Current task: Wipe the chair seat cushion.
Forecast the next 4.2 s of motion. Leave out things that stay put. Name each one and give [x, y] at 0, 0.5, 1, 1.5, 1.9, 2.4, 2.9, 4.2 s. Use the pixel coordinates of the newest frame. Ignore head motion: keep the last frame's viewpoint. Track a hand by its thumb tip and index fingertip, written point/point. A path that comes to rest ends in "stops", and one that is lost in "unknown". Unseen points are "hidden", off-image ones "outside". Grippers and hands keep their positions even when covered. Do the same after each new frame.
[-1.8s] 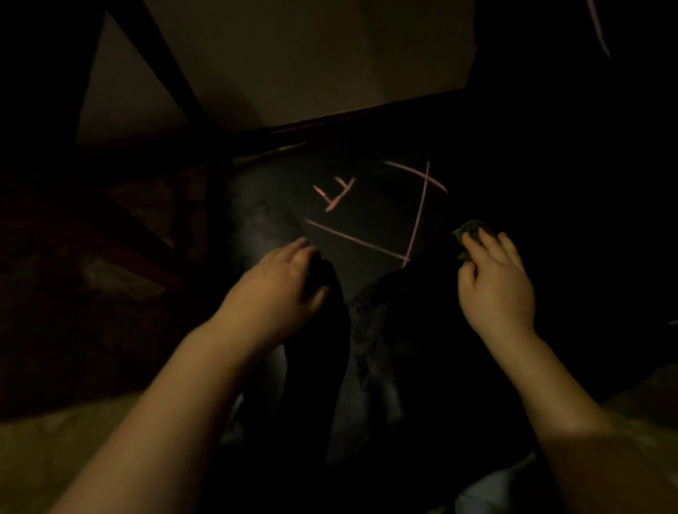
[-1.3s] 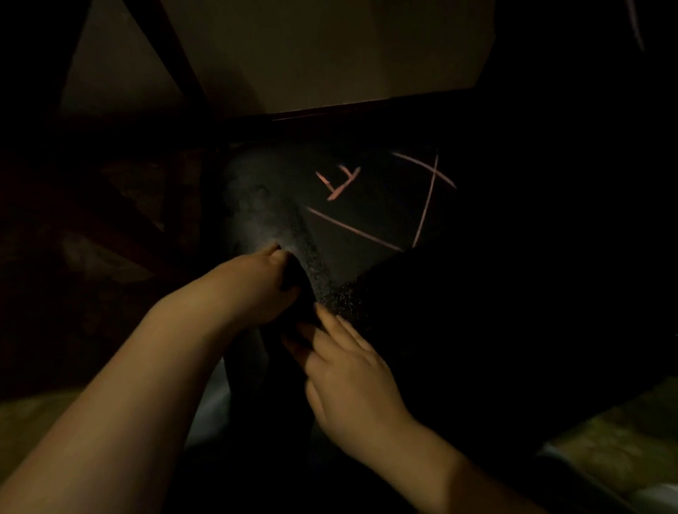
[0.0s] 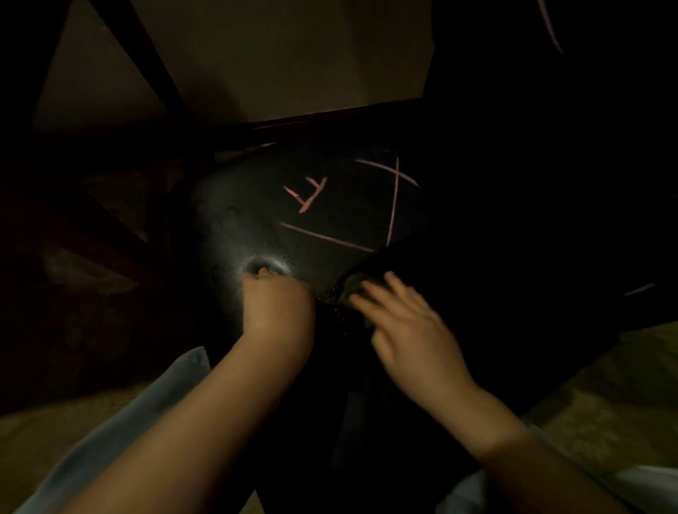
green cleaning cloth: [359, 294] [489, 269] [444, 278] [514, 282] [378, 307] [518, 292] [411, 283] [368, 350]
black leather swivel chair: [381, 270] [386, 280] [392, 292] [397, 293] [401, 294] [403, 294] [406, 287] [417, 292]
left hand: [287, 301]/[280, 293] [311, 323]/[304, 296] [362, 397]/[348, 376] [350, 349]/[355, 342] [237, 287]/[221, 240] [251, 302]/[224, 257] [259, 343]/[235, 340] [332, 232]/[333, 222]
right hand: [379, 330]/[355, 302] [486, 297]/[485, 262] [453, 329]/[437, 286] [510, 316]/[512, 258] [380, 331]/[365, 277] [509, 304]/[520, 274] [404, 323]/[402, 289] [376, 413]/[358, 352]

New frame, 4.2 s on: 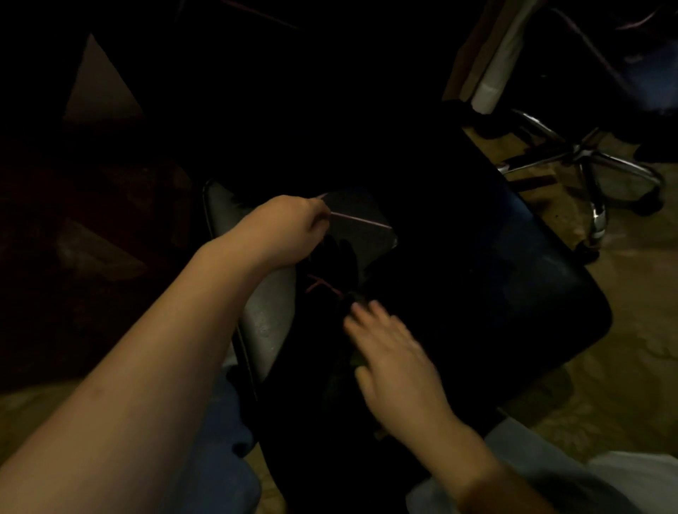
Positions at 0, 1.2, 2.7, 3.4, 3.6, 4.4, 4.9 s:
green cleaning cloth: [356, 323] [375, 278] [458, 244] [419, 259] [497, 256] [397, 274] [461, 244]
left hand: [327, 216]/[328, 208] [307, 222]/[311, 213] [266, 234]/[271, 229] [270, 238]/[272, 220] [263, 241]/[266, 221] [285, 235]/[290, 220] [308, 246]/[305, 229]
right hand: [361, 378]/[347, 325] [376, 313]/[366, 268] [450, 269]/[455, 236] [420, 295]/[411, 260] [490, 282]/[491, 251] [407, 318]/[396, 280] [454, 283]/[452, 251]

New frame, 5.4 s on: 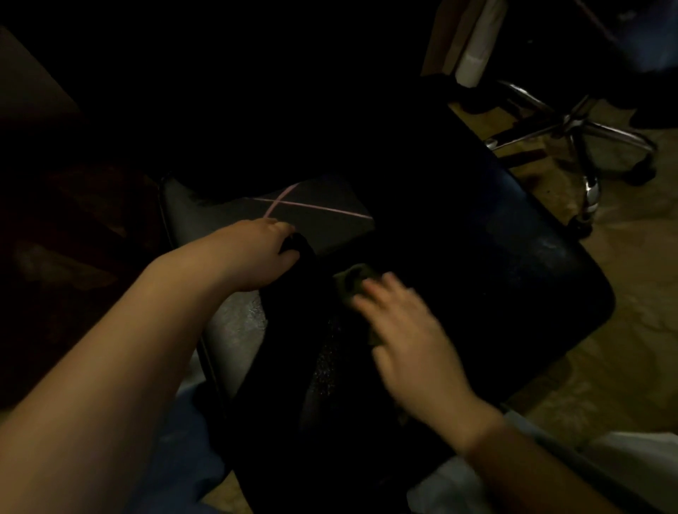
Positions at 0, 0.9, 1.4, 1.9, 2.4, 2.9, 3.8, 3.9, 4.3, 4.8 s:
green cleaning cloth: [359, 288] [329, 243] [542, 212] [256, 311] [413, 267] [339, 291] [361, 260] [279, 281] [323, 285] [379, 287]
left hand: [297, 248]/[295, 221] [290, 245]/[291, 223] [243, 243]/[244, 222] [223, 253]/[239, 222] [238, 270]/[238, 237] [267, 321]/[262, 301] [218, 323]/[224, 274] [208, 316]/[216, 265] [210, 309]/[216, 260] [214, 316]/[219, 267]
right hand: [378, 346]/[357, 299] [346, 278]/[328, 241] [523, 237]/[535, 214] [270, 348]/[253, 315] [415, 310]/[404, 269] [349, 349]/[336, 297] [345, 314]/[356, 273] [264, 327]/[271, 295] [322, 342]/[316, 293] [363, 346]/[369, 303]

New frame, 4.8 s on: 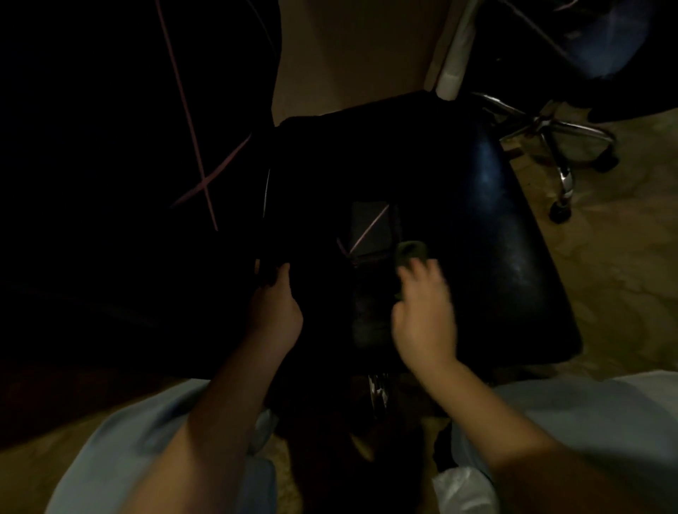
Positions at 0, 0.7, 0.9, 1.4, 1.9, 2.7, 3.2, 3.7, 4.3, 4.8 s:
green cleaning cloth: [411, 259] [499, 271] [552, 281] [341, 282] [473, 232] [376, 284] [361, 234] [368, 170] [337, 204] [311, 190]
black leather swivel chair: [408, 240] [408, 240] [408, 240] [408, 248] [401, 245] [409, 252] [399, 250] [392, 243] [390, 238] [390, 238]
left hand: [286, 292]/[283, 255] [321, 290]/[296, 262] [324, 296]/[295, 263] [313, 264]/[294, 236] [362, 283]/[323, 267] [350, 268]/[316, 251] [329, 272]/[307, 247] [325, 275]/[305, 246] stops
right hand: [404, 306]/[403, 274] [495, 310]/[495, 277] [535, 309]/[549, 283] [340, 315]/[329, 280] [469, 264]/[465, 234] [386, 325]/[366, 298] [373, 247]/[347, 230] [371, 168]/[362, 151] [348, 214]/[324, 195] [318, 192]/[298, 174]

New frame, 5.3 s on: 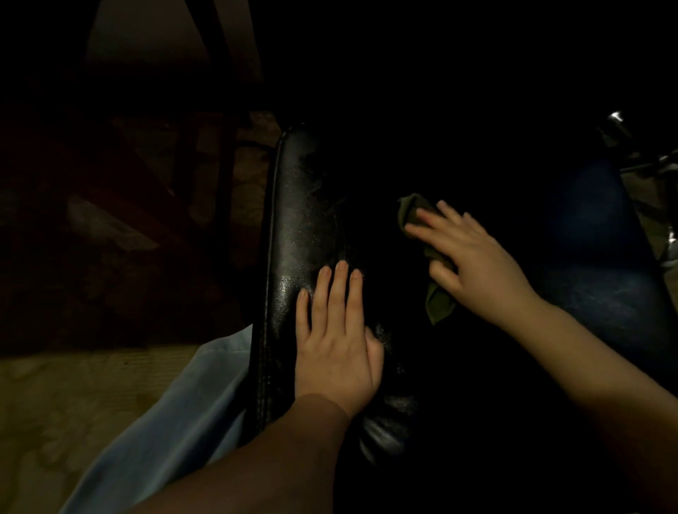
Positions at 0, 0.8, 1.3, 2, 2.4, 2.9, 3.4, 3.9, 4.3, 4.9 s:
green cleaning cloth: [426, 244] [294, 169] [390, 173] [540, 181] stops
right hand: [430, 262]/[406, 227] [296, 166]/[276, 145] [404, 150]/[406, 140] [538, 194]/[542, 170] stops

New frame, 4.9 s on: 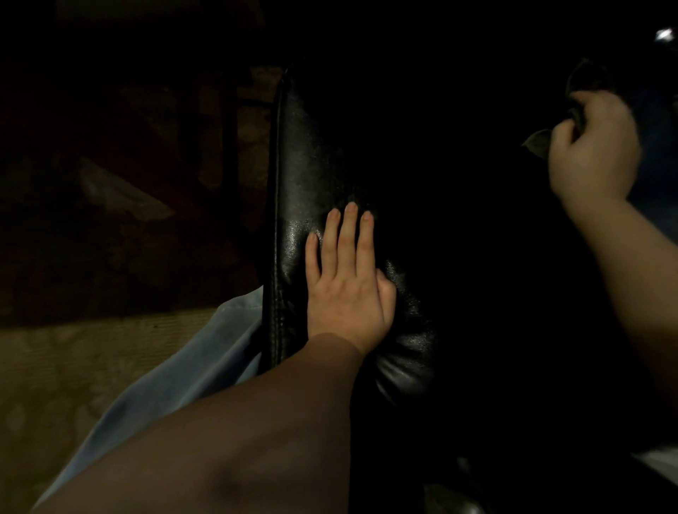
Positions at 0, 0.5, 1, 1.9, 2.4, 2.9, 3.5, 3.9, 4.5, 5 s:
green cleaning cloth: [574, 108] [573, 108] [573, 107] [434, 126] [588, 223] [550, 131] [545, 104] [413, 96] [626, 101] [496, 222]
right hand: [570, 121]/[575, 92] [570, 122]/[577, 93] [570, 121]/[576, 92] [428, 156]/[433, 117] [585, 259]/[581, 215] [527, 166]/[540, 133] [541, 132]/[538, 99] [421, 92]/[420, 65] [609, 128]/[611, 101] [489, 268]/[486, 221]

